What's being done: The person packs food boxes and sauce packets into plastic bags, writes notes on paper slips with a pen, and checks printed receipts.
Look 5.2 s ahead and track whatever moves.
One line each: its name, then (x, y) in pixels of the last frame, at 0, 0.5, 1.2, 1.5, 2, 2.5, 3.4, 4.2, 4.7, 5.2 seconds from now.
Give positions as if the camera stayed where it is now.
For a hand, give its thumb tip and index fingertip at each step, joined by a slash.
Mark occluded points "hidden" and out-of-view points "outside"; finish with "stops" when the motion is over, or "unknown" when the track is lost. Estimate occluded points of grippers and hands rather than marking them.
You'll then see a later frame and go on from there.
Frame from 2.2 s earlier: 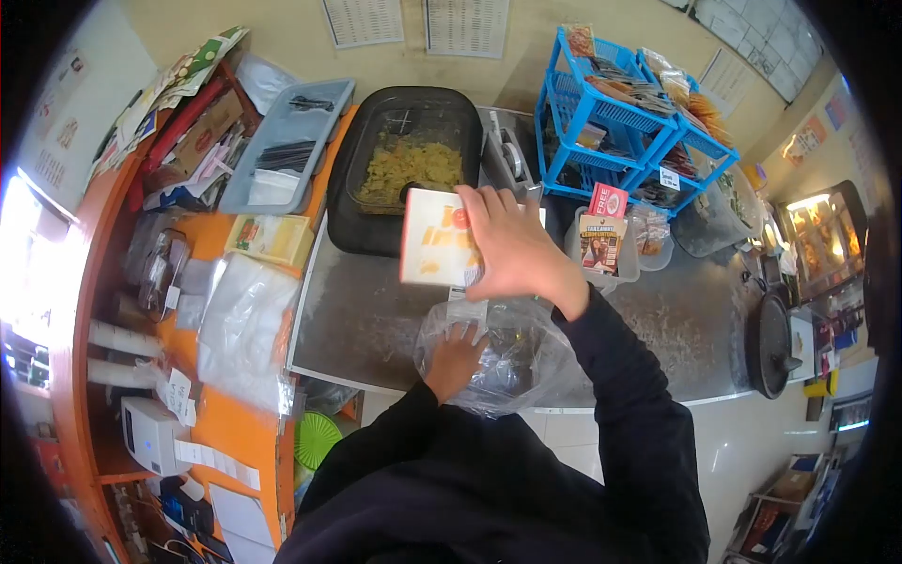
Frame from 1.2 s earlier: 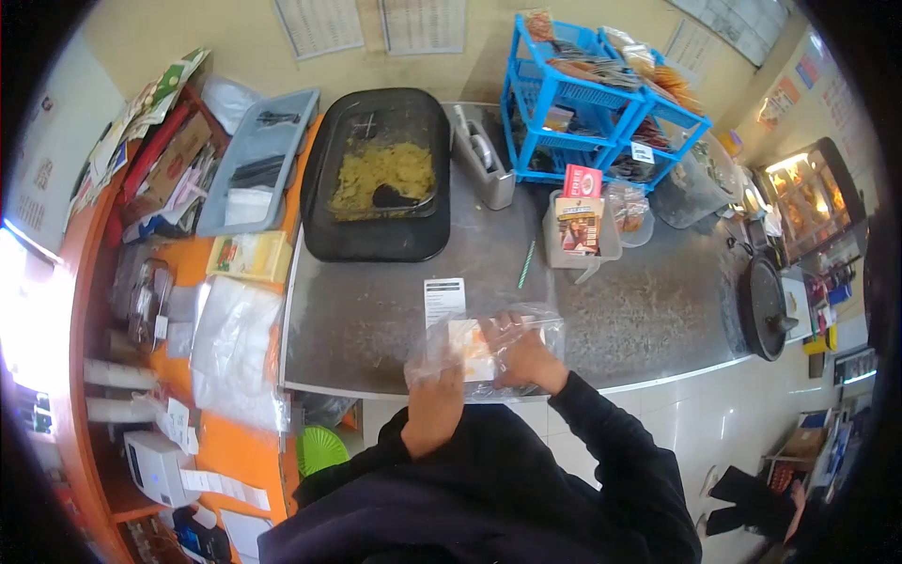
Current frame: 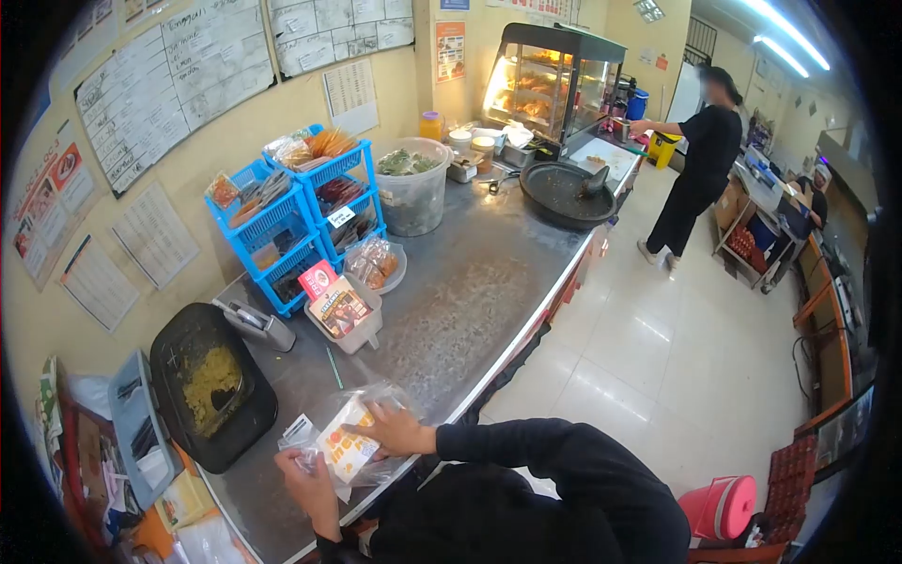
white food box with orange lettering: (350, 439) (352, 432) (291, 418) (301, 398) stops
clear plastic carrier bag: (352, 440) (348, 442) (281, 395) (296, 405) (296, 405) (296, 405) (276, 380) (237, 431) (237, 431) (256, 416)
printed paper receipt: (299, 433) (299, 433) (299, 433) (299, 433) (299, 433) (320, 421) (387, 380) (285, 382) (270, 435) (194, 442)
left hand: (316, 460)/(299, 453) (270, 465)/(275, 471) (176, 418)/(173, 406) (285, 518)/(265, 502) (341, 507)/(352, 488) unknown
right hand: (385, 455)/(342, 425) (390, 432)/(359, 403) (292, 363)/(284, 345) (306, 385)/(310, 382) (337, 451)/(332, 438) unknown

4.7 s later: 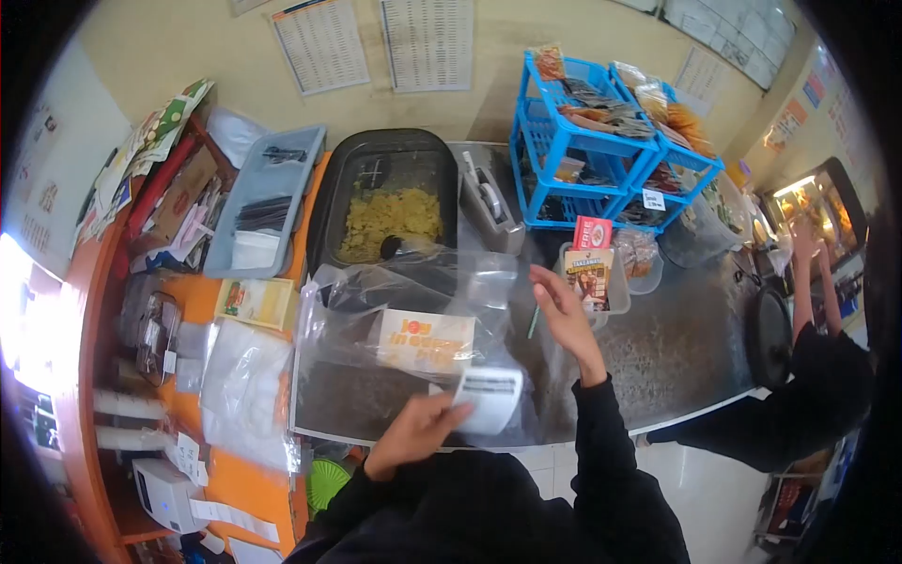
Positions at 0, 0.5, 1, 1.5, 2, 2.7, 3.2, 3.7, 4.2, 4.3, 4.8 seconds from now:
clear plastic carrier bag: (411, 313) (450, 327) (527, 348) (524, 329) stops
printed paper receipt: (488, 399) (368, 334) (416, 352) (327, 407) (234, 391) (196, 367) (198, 361) (197, 365) stops
thin clear plastic glove: hidden hidden hidden hidden (260, 252) (260, 252) (260, 252) (240, 245) (262, 252) stops
left hand: (459, 406)/(465, 400) (352, 324)/(349, 317) (393, 324)/(420, 316) (298, 375)/(329, 361) (235, 393)/(243, 384) (203, 382)/(211, 373) (204, 379)/(211, 371) (204, 381)/(211, 373) stops
right hand: (528, 302)/(541, 264) (541, 310)/(558, 252) (614, 308)/(626, 252) (583, 308)/(617, 251) (253, 250)/(251, 241) (258, 246)/(260, 246) (253, 243)/(252, 234) (234, 233)/(235, 223) (254, 242)/(256, 233) (258, 244)/(258, 236) (259, 237)/(258, 234)

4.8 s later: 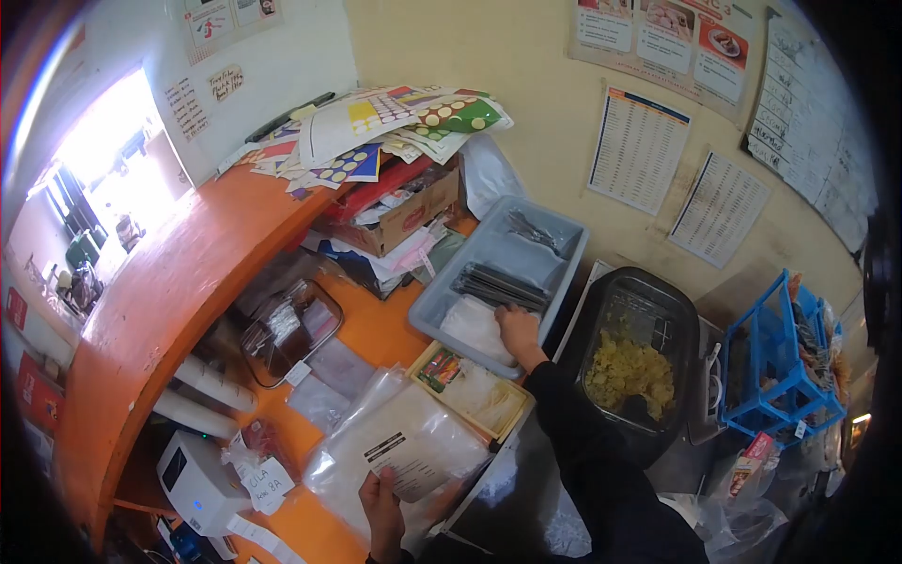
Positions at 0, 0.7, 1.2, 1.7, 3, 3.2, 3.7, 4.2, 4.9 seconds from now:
clear plastic carrier bag: (729, 522) (729, 522) (729, 522) (714, 544) (722, 544) (722, 548) stops
printed paper receipt: (404, 465) (386, 496) (578, 472) (739, 484) (713, 531) (712, 534) (709, 536) (697, 546) (693, 547)
thin clear plastic glove: (476, 327) (489, 301) (753, 456) (775, 519) (678, 497) (678, 516) hidden hidden hidden
left hand: (386, 471)/(391, 458) (365, 495)/(370, 481) (616, 537)/(598, 482) (723, 524)/(738, 482) outside/(723, 537) outside/(724, 539) outside/(718, 544) outside/(706, 553) outside/(701, 556)
right hand: (501, 319)/(500, 315) (531, 267)/(531, 262) (763, 504)/(781, 478) unknown

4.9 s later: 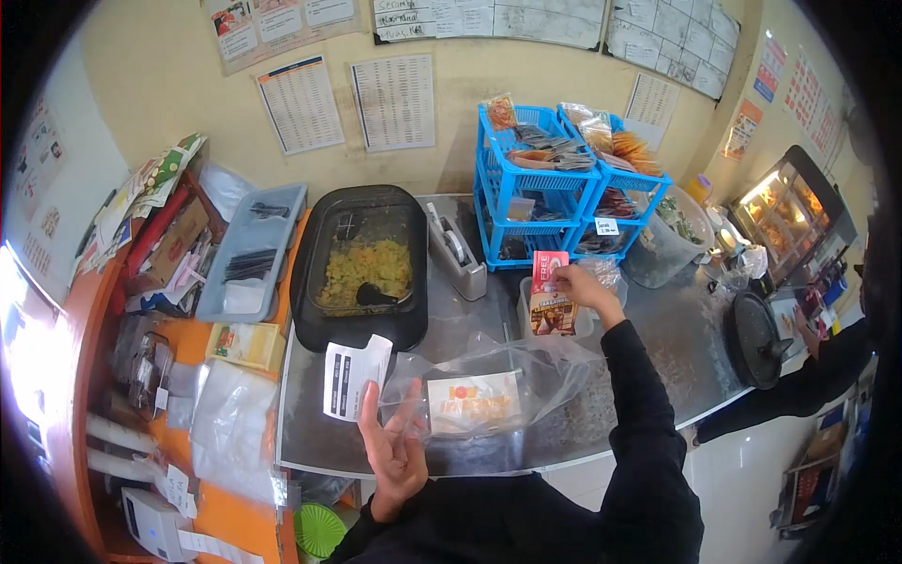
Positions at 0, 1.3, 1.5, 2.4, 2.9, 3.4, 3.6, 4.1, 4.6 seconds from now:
clear plastic carrier bag: (489, 388) (492, 394) (489, 394) (489, 401) (484, 414) (488, 421) (490, 414) (491, 393) (484, 411)
printed paper receipt: (355, 379) (363, 385) (361, 384) (386, 368) (384, 378) (374, 392) (364, 384) (400, 353) (365, 380)
red promo coupon strip: (550, 271) (557, 259) (563, 218) (476, 386) (465, 405) (466, 405) (474, 405) stops
left hand: (406, 431)/(367, 387) (410, 437)/(374, 392) (411, 435)/(374, 391) (424, 447)/(398, 378) (423, 456)/(396, 389) (410, 468)/(383, 403) (409, 460)/(369, 392) (432, 444)/(400, 361) (398, 461)/(374, 393)
right hand: (556, 288)/(554, 281) (572, 250)/(572, 246) (593, 213)/(591, 191) (504, 374)/(511, 363) (496, 406)/(493, 379) (486, 436)/(471, 400) (518, 441)/(511, 382) (523, 392)/(518, 357) (478, 448)/(480, 435)

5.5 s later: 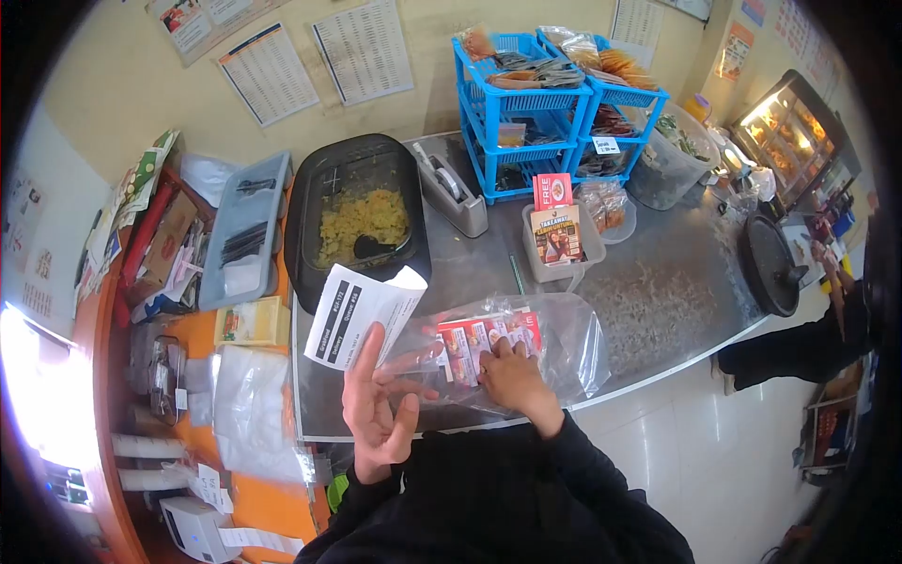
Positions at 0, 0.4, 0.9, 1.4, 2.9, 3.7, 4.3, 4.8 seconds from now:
clear plastic carrier bag: (505, 352) (508, 353) (505, 356) (492, 313) stops
printed paper receipt: (362, 316) (373, 317) (383, 318) (380, 307) (629, 312) (635, 272) (637, 265) (626, 276)
white food box with orange lettering: hidden hidden hidden (750, 331) (698, 335) (686, 322) (681, 322) (669, 320)
left hand: (405, 396)/(375, 329) (411, 396)/(385, 328) (416, 400)/(397, 333) (419, 391)/(386, 326) (630, 355)/(640, 311) (649, 315)/(631, 271) (647, 313)/(632, 261) (636, 306)/(613, 267)
right hand: (483, 378)/(487, 361) (486, 382)/(487, 366) (481, 383)/(476, 338) (485, 369)/(487, 332) (672, 374)/(684, 360) (670, 334)/(672, 333) (668, 335)/(672, 330) (667, 323)/(668, 325)

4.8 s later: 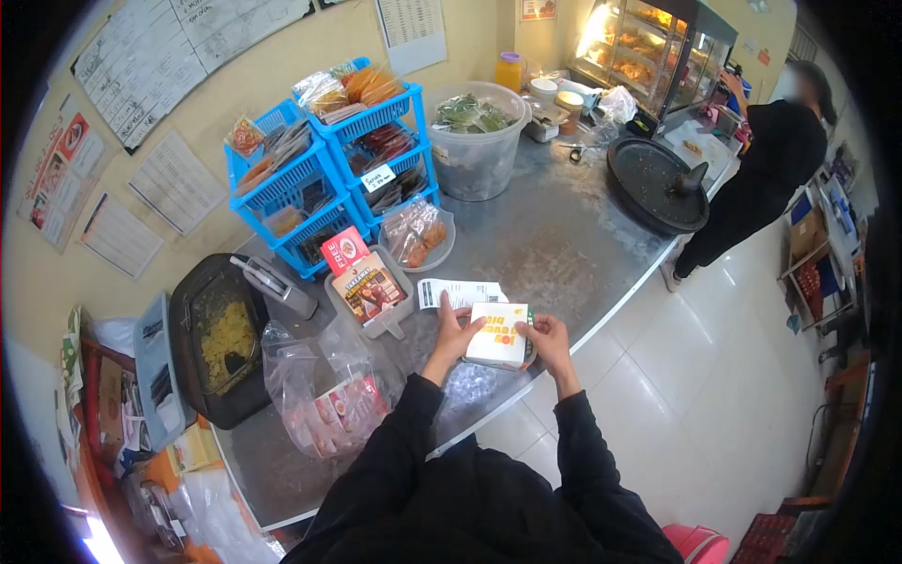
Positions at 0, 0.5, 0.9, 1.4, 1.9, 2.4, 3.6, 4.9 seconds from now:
printed paper receipt: (459, 293) (463, 301) (455, 325) (437, 316) (451, 304) (446, 305) (459, 325) (328, 467)
white food box with orange lettering: (498, 334) (498, 338) (505, 362) (506, 360) (510, 346) (508, 345) (502, 359) (297, 511)
left hand: (482, 319)/(444, 290) (484, 322)/(451, 297) (483, 375)/(453, 325) (485, 352)/(439, 313) (485, 332)/(448, 299) (484, 328)/(445, 302) (464, 343)/(472, 334) (353, 510)/(335, 468)
right hand: (520, 324)/(527, 322) (519, 333)/(536, 323) (513, 383)/(525, 360) (522, 365)/(542, 350) (523, 345)/(538, 337) (520, 343)/(533, 336) (508, 363)/(526, 343) (364, 497)/(355, 458)

